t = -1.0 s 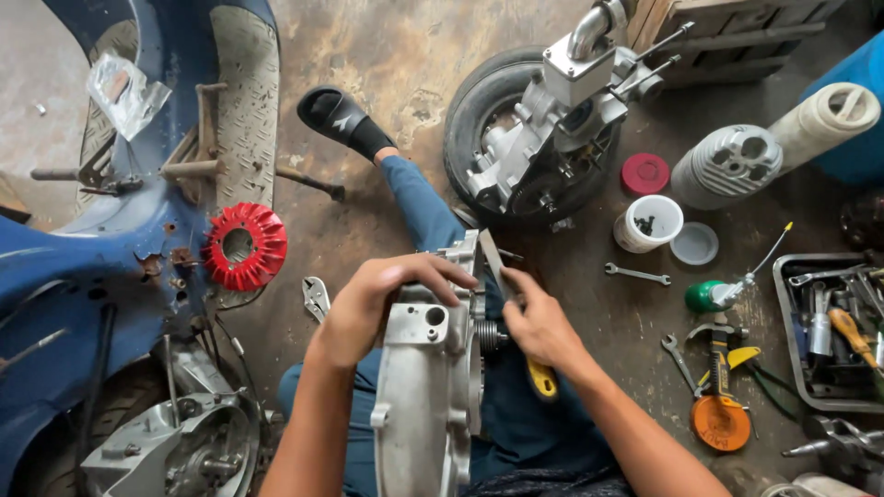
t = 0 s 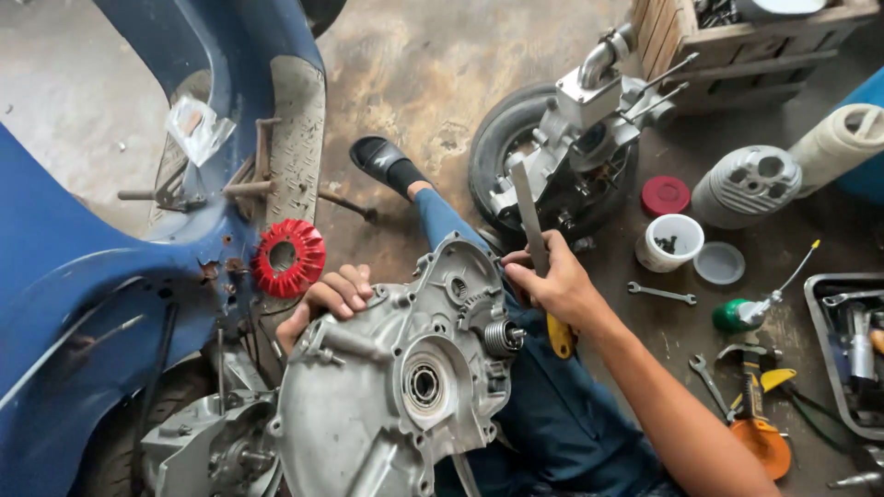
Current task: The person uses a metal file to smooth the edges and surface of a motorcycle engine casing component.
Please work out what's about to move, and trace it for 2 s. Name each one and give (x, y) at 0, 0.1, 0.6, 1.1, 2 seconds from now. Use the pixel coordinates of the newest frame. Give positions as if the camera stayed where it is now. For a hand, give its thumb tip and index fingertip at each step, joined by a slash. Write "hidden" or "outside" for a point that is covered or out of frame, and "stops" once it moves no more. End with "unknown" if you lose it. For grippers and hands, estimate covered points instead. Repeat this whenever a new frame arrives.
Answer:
silver engine casing half: (394, 380) (387, 376) (389, 369) (378, 362) (391, 357)
metal file with yellow handle: (539, 257) (536, 258) (534, 250) (515, 265) (522, 284)
left hand: (297, 317)/(348, 322) (299, 318)/(339, 326) (361, 276)/(372, 263) (422, 266)/(403, 261) (442, 259)/(442, 264)
right hand: (513, 267)/(528, 253) (508, 272)/(525, 254) (519, 258)/(519, 248) (516, 278)/(512, 266) (530, 299)/(527, 277)

